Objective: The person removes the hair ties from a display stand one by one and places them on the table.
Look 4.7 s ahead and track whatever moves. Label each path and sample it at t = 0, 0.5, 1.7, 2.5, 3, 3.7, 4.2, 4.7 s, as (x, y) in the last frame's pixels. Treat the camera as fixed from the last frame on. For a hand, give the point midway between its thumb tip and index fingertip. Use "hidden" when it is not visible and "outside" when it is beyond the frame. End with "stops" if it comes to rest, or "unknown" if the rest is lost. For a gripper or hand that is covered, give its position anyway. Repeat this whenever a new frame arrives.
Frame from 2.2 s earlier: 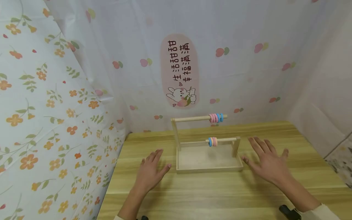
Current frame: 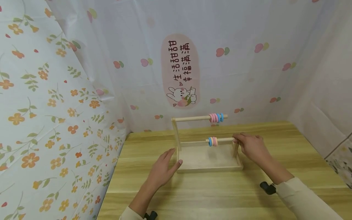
left hand: (180, 155) (186, 152) (195, 146) (200, 145) (202, 144) (206, 144) (208, 142) (213, 141)

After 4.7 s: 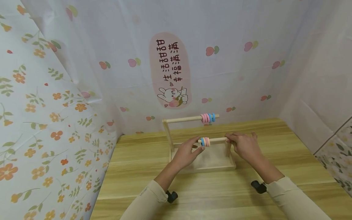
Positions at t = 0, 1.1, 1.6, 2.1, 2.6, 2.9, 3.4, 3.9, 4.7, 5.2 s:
blue hair tie: (202, 142) (200, 141) (197, 141) (192, 143) (189, 150) (186, 154) (183, 160) (179, 170) (179, 187) (178, 190)
left hand: (205, 142) (204, 141) (202, 140) (197, 143) (193, 150) (192, 155) (188, 161) (183, 171) (184, 186) (184, 192)

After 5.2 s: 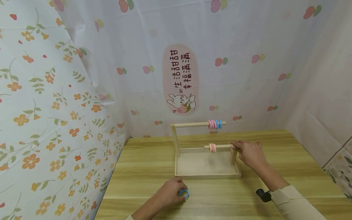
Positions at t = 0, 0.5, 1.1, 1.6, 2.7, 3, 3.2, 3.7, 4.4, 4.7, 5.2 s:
left hand: (189, 196) (186, 198) (184, 199) (186, 198) (188, 165) (190, 162) (192, 161) (196, 159) (198, 156) (200, 155) (203, 152)

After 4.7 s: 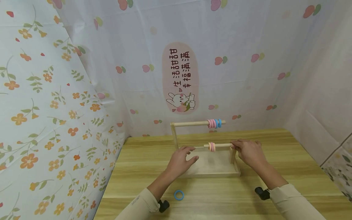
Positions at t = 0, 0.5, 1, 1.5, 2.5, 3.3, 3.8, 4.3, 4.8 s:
cream hair tie: (210, 147) (210, 147) (210, 147) (210, 147) (210, 147) (210, 146) (209, 146) (205, 146) (202, 146)
left hand: (199, 154) (202, 151) (203, 148) (205, 147) (211, 147) (213, 147) (212, 146) (210, 146) (207, 146)

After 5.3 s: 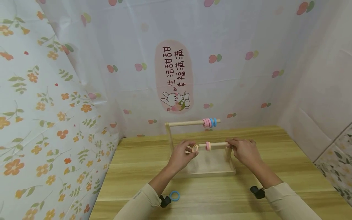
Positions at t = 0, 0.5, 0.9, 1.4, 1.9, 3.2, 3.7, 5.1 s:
cream hair tie: (195, 149) (193, 156) (191, 162) (189, 171) (189, 183) (188, 192) stops
left hand: (199, 148) (197, 156) (196, 164) (194, 174) (194, 186) (193, 196) (193, 197) (199, 172)

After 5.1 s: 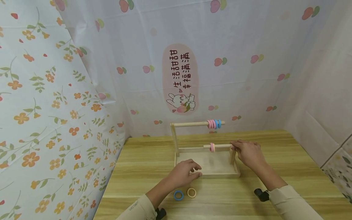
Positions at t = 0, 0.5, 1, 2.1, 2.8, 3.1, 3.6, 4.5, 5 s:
left hand: (203, 173) (201, 164) (202, 159) (204, 150) (209, 148) (211, 148) (213, 147) stops

